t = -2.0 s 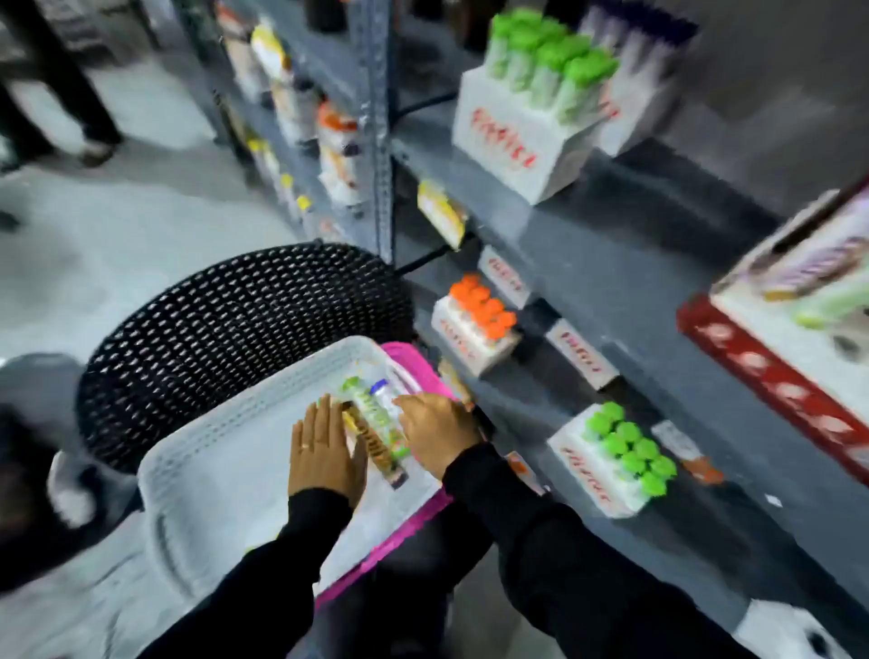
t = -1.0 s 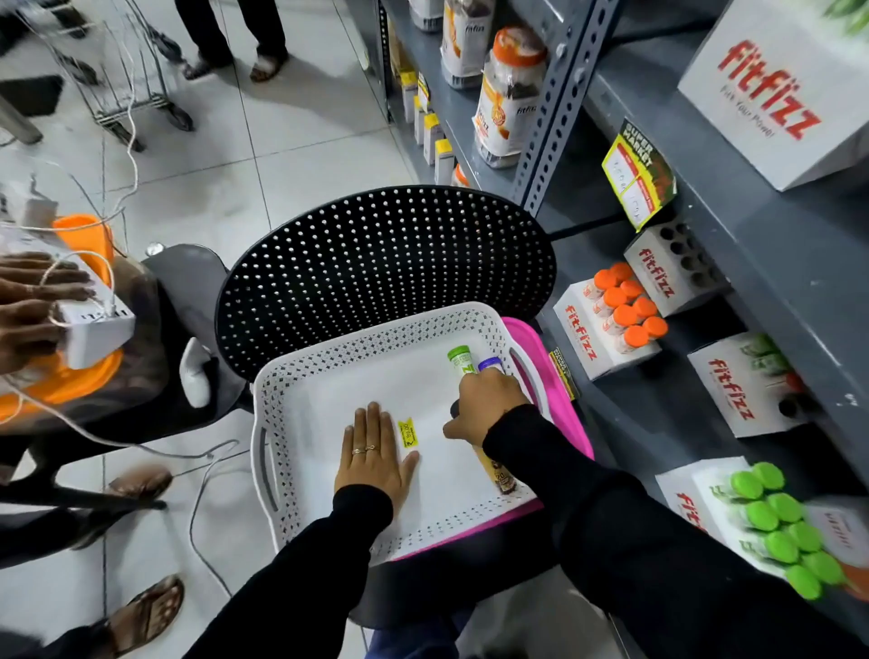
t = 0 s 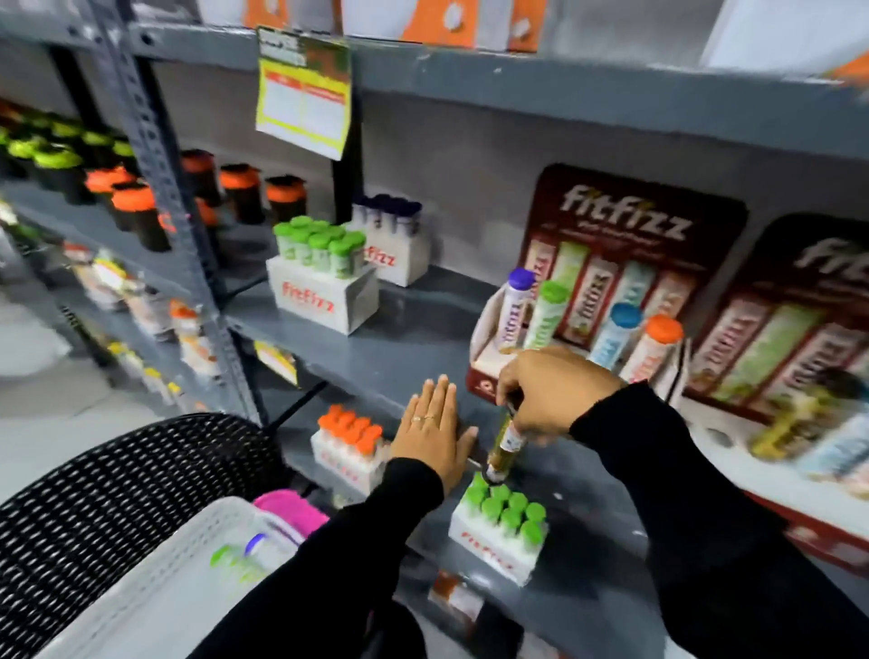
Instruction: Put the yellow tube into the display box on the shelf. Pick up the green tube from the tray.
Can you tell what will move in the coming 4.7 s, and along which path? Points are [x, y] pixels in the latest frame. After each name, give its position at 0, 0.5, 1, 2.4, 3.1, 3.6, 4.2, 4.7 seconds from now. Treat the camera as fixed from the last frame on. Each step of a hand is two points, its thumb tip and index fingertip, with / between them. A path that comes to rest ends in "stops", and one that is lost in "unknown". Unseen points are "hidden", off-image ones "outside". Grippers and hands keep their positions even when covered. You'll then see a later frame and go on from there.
yellow tube with black cap: [505, 444] [551, 439] [597, 352] [580, 325] [575, 334] stops
green tube with green cap: [239, 565] [239, 565] [239, 565] [239, 565] [239, 565] [239, 565] [239, 565] [269, 585]
left hand: [469, 431]/[442, 409] [489, 421]/[456, 387] [493, 425]/[457, 387] [488, 421]/[459, 386] [487, 423]/[458, 386] [489, 422]/[460, 385] [305, 554]/[283, 538] outside/[177, 645]
right hand: [517, 411]/[508, 423] [566, 403]/[549, 392] [610, 293]/[616, 286] [608, 285]/[610, 276] [602, 305]/[604, 303] [608, 298]/[614, 306] [337, 467]/[334, 481] [228, 567]/[230, 535]

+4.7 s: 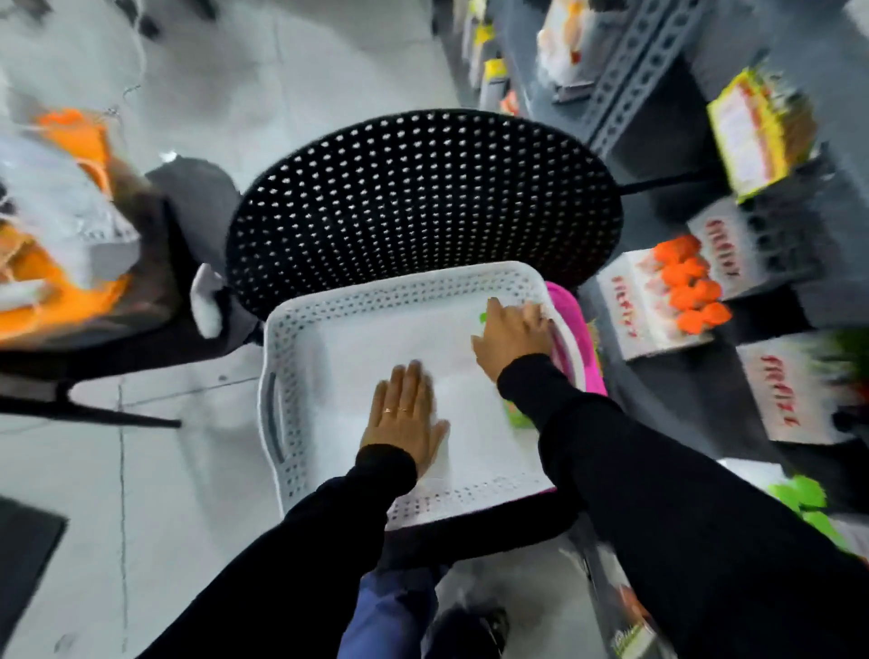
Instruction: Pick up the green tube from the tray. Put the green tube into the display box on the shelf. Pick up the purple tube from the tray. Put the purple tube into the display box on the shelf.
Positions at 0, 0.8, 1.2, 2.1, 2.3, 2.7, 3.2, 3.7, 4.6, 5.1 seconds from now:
green tube with green cap: [505, 380] [693, 476] outside hidden hidden hidden hidden hidden hidden hidden
white tube with purple cap: [553, 374] [553, 374] [553, 374] [553, 374] [553, 374] [553, 374] [553, 374] [553, 374] [550, 409] outside
left hand: [443, 409]/[419, 363] [552, 392]/[538, 342] outside outside outside outside outside [791, 532]/[722, 461] [476, 433]/[443, 389] [728, 428]/[670, 368]
right hand: [485, 337]/[499, 306] [733, 445]/[736, 419] unknown

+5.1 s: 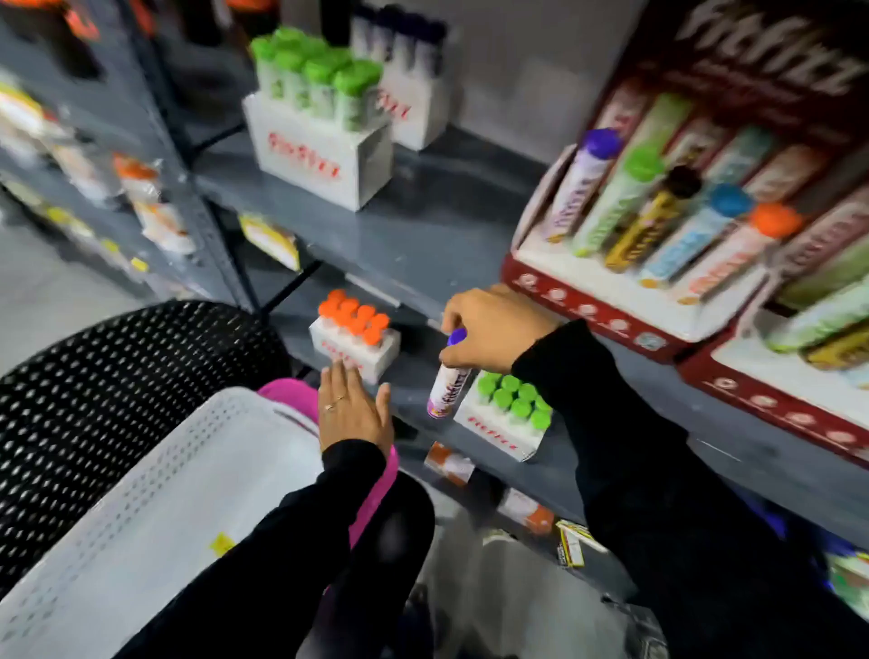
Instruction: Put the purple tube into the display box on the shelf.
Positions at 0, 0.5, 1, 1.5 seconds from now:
white tube with purple cap: [449, 376] [848, 344] [865, 305] [857, 304]
left hand: [383, 385]/[350, 377] [606, 379]/[574, 326] [607, 372]/[581, 322] [593, 368]/[575, 324]
right hand: [438, 351]/[444, 341] [843, 247]/outside outside outside

